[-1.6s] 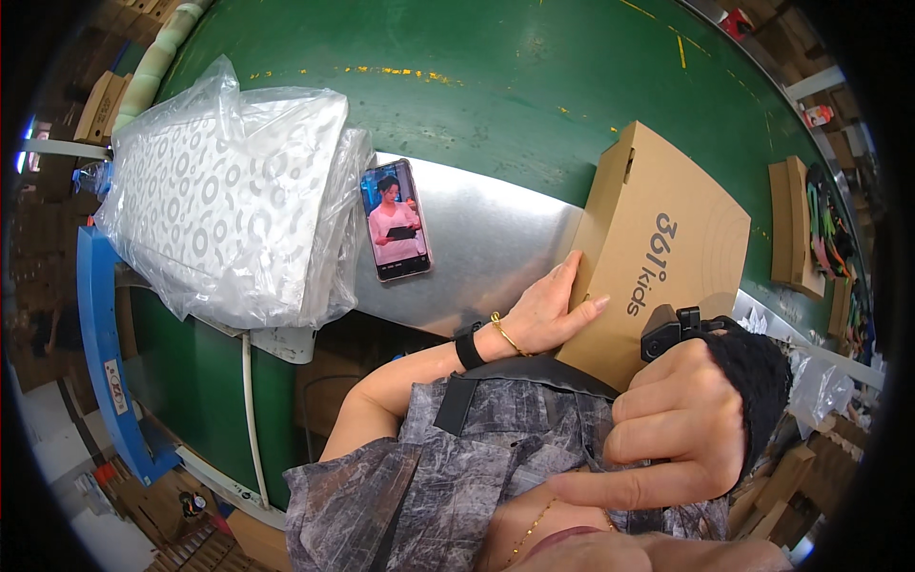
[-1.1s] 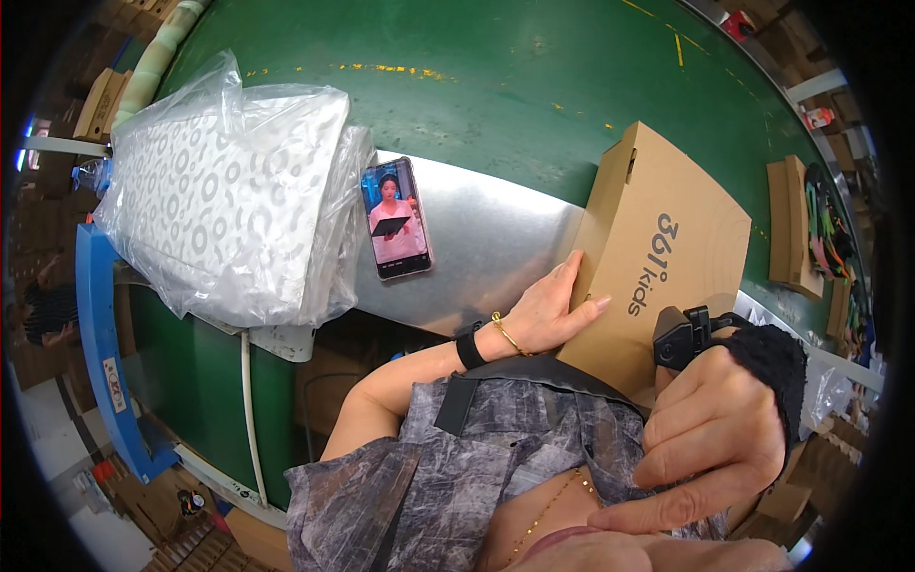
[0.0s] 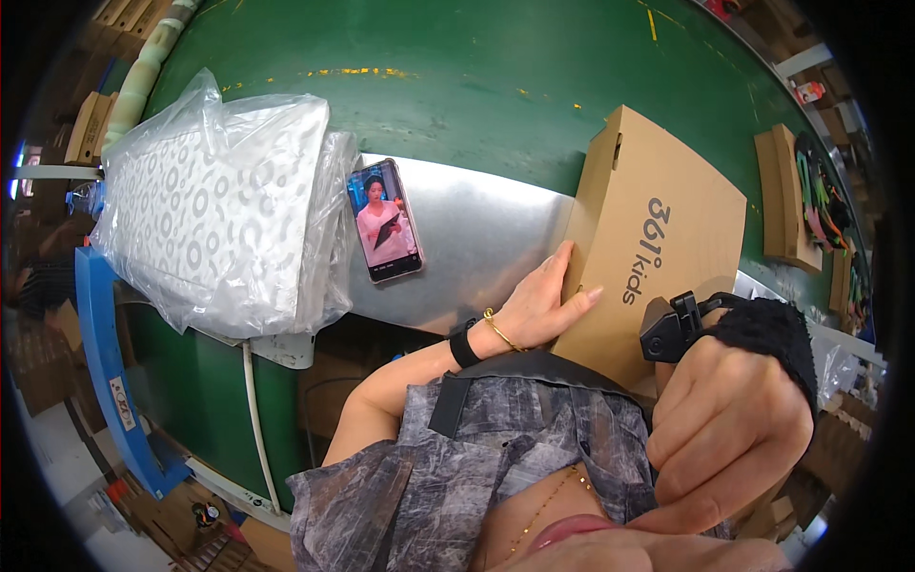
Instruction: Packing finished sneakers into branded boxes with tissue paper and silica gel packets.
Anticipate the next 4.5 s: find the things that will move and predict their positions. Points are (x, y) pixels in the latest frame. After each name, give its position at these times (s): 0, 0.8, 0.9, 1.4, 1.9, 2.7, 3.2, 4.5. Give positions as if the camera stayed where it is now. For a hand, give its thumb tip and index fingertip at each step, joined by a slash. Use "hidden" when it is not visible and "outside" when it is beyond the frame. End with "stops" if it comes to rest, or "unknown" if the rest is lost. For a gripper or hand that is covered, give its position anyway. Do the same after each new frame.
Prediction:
right hand: (681, 508)/(657, 510) (652, 505)/(641, 493) (646, 503)/(634, 486) (662, 503)/(636, 508) (662, 498)/(636, 506) (659, 501)/(634, 507) (653, 497)/(625, 503) (657, 495)/(626, 507)

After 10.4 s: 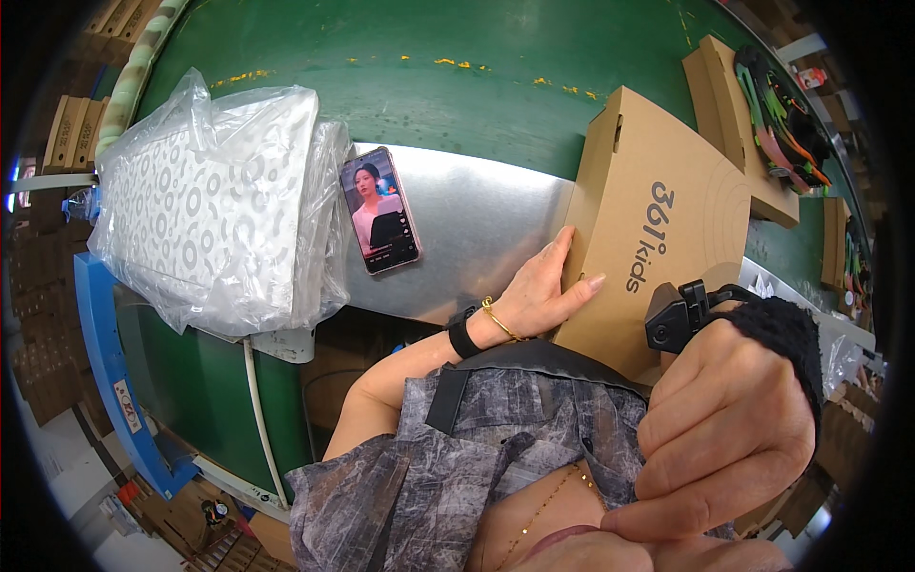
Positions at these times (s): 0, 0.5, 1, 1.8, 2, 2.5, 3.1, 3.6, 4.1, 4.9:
brown 361° kids shoebox: (655, 225) (655, 225) (654, 225) (661, 245) (659, 249) (651, 243) (567, 229) (150, 338) (126, 334) (126, 334)
brown 361° kids shoebox: (735, 129) (735, 129) (735, 129) (735, 129) (735, 129) (735, 129) (735, 129) (730, 125) (705, 140) (709, 116)
black and green sneaker: (768, 126) (768, 126) (768, 126) (768, 126) (768, 126) (768, 126) (768, 126) (768, 126) (768, 126) (717, 103)
black and green sneaker: (798, 132) (798, 132) (798, 132) (798, 132) (798, 132) (798, 132) (798, 132) (798, 132) (798, 132) (759, 124)
left hand: (594, 281)/(578, 230) (593, 282)/(575, 229) (590, 282)/(575, 235) (593, 280)/(567, 228) (587, 282)/(560, 234) (580, 280)/(575, 242) (293, 271)/(320, 254) (148, 363)/(171, 342) (499, 302)/(487, 245) (504, 316)/(495, 246)
right hand: (657, 505)/(626, 512) (654, 510)/(627, 511) (657, 515)/(632, 515) (760, 262)/(753, 241) (752, 241)/(750, 223) (698, 302)/(692, 284) (683, 248)/(678, 183) (751, 187)/(734, 196) (706, 202)/(696, 209) (759, 139)/(768, 127)

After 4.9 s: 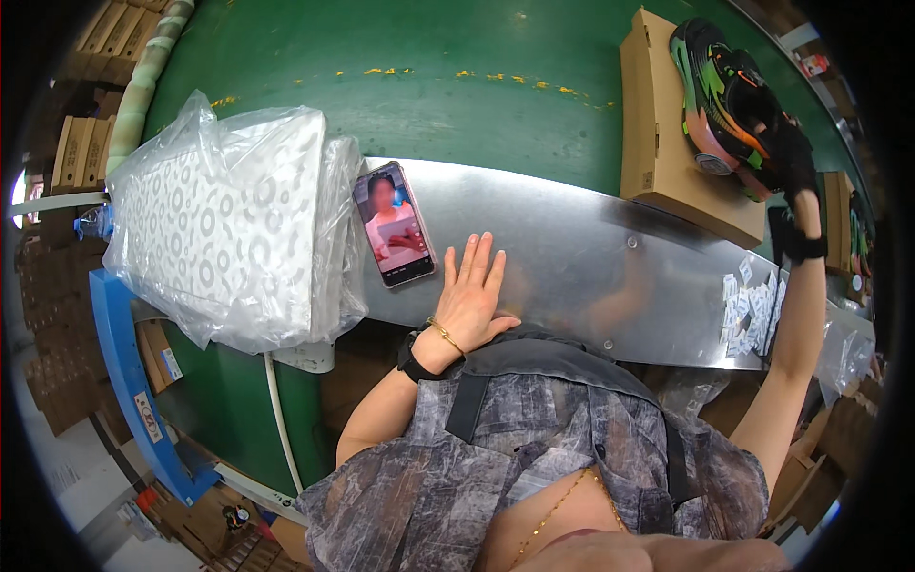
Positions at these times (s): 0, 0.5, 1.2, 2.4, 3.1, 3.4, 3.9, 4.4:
brown 361° kids shoebox: (683, 136) (683, 136) (683, 136) (690, 114) (654, 121) (640, 120) (640, 120) (606, 107)
black and green sneaker: (712, 103) (665, 221) (605, 320) stops
black and green sneaker: (755, 122) (725, 172) (647, 259) stops
small white silica gel packet: hidden hidden hidden hidden hidden hidden (773, 209) (634, 101)
left hand: (513, 321)/(502, 254) (512, 319)/(501, 253) (510, 318)/(499, 253) (669, 238)/(662, 145) (569, 155)/(559, 145) (437, 170)/(438, 150) (260, 222)/(243, 210) (273, 218)/(255, 199)
right hand: (758, 133)/(767, 120) (749, 272)/(757, 247) (681, 331)/(681, 307) (749, 204)/(764, 188) (733, 296)/(746, 293) (732, 305)/(739, 299) (755, 214)/(778, 194) (648, 192)/(638, 167)

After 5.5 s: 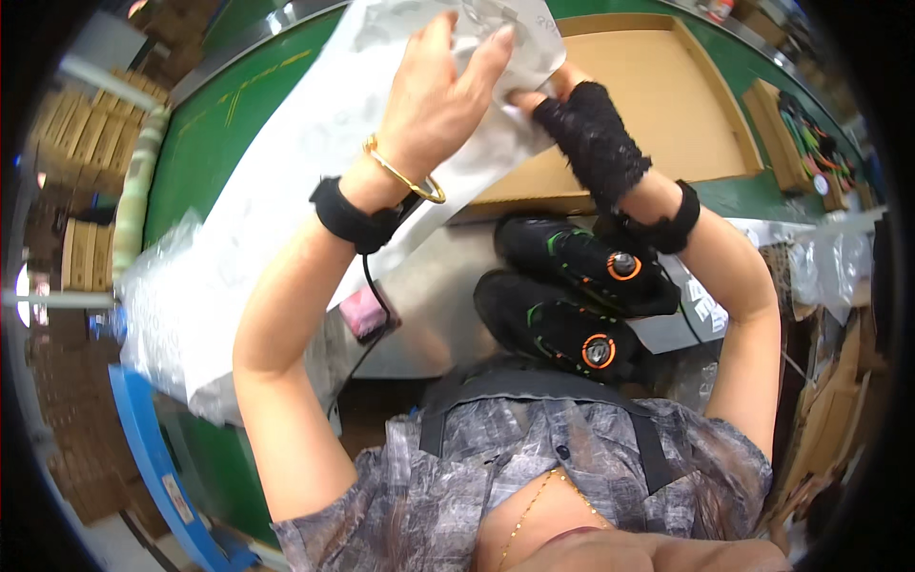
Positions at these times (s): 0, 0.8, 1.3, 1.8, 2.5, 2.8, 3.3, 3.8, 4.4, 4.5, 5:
brown 361° kids shoebox: (550, 143) (550, 143) (550, 143) (550, 143) (550, 143) (550, 143) (550, 143) (550, 143) (524, 125) (513, 126) (507, 118)
black and green sneaker: (560, 327) (560, 327) (555, 330) (542, 85) (497, 194) hidden hidden hidden hidden hidden hidden
black and green sneaker: (586, 265) (586, 265) (586, 265) (586, 265) (586, 265) (586, 265) (586, 265) (596, 256) (470, 102) (480, 90) hidden
white patterned tissue paper sheet: (343, 164) (635, 105) (628, 106) (606, 73) (561, 77) (605, 80) (593, 86) stops
left hand: (499, 46)/(466, 30) (411, 134)/(423, 148) (472, 150)/(479, 154) (404, 158)/(403, 156) (495, 46)/(486, 49) (552, 123)/(533, 83) (566, 216)/(550, 178) (561, 283)/(573, 205) (448, 72)/(478, 88) (456, 58)/(491, 79) (407, 91)/(430, 103)
right hand: (513, 101)/(517, 62) (776, 157)/(806, 160) (617, 376)/(623, 374) (623, 181)/(608, 167) (520, 173)/(522, 161) (652, 158)/(663, 108) (680, 267)/(676, 267) (659, 253)/(638, 270) (622, 168)/(606, 166) (606, 159)/(598, 159) (601, 162)/(604, 125)

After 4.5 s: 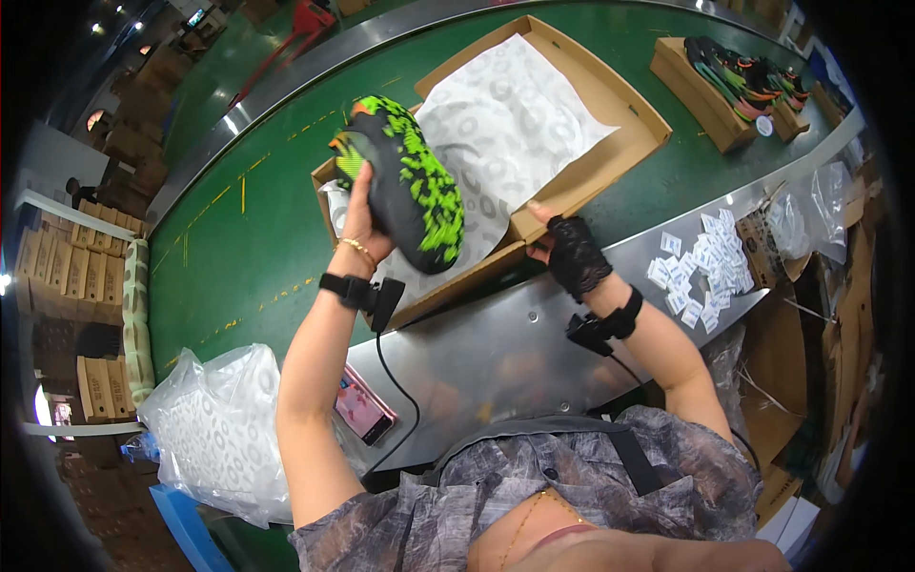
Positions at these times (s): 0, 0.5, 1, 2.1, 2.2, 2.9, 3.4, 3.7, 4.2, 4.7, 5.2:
brown 361° kids shoebox: (436, 214) (428, 206) (431, 208) (525, 260) (525, 260) (525, 260) (525, 260) (525, 260) (524, 245) (516, 262) (539, 290)
black and green sneaker: (400, 183) hidden hidden (549, 232) (555, 228) (546, 222) hidden hidden hidden hidden hidden
white patterned tissue paper sheet: (483, 150) (483, 150) (483, 150) (483, 150) (483, 150) (591, 182) (527, 235) (535, 244) (515, 249) hidden hidden
left hand: (365, 163)/(407, 168) (333, 209)/(360, 209) (369, 242)/(380, 244) (494, 234)/(488, 231) (502, 220)/(495, 220) (501, 180)/(501, 185) (469, 183)/(473, 168) (472, 224)/(467, 184) (478, 297)/(444, 265) (424, 282)/(445, 267) (439, 222)/(434, 224)
right hand: (537, 212)/(533, 211) (536, 214)/(525, 177) (524, 237)/(502, 215) (705, 218)/(748, 182) (690, 209)/(733, 166) (665, 149)/(656, 132) (532, 297)/(507, 257) (528, 336)/(514, 296) (732, 203)/(720, 193) (620, 326)/(597, 312) (635, 352)/(632, 352)

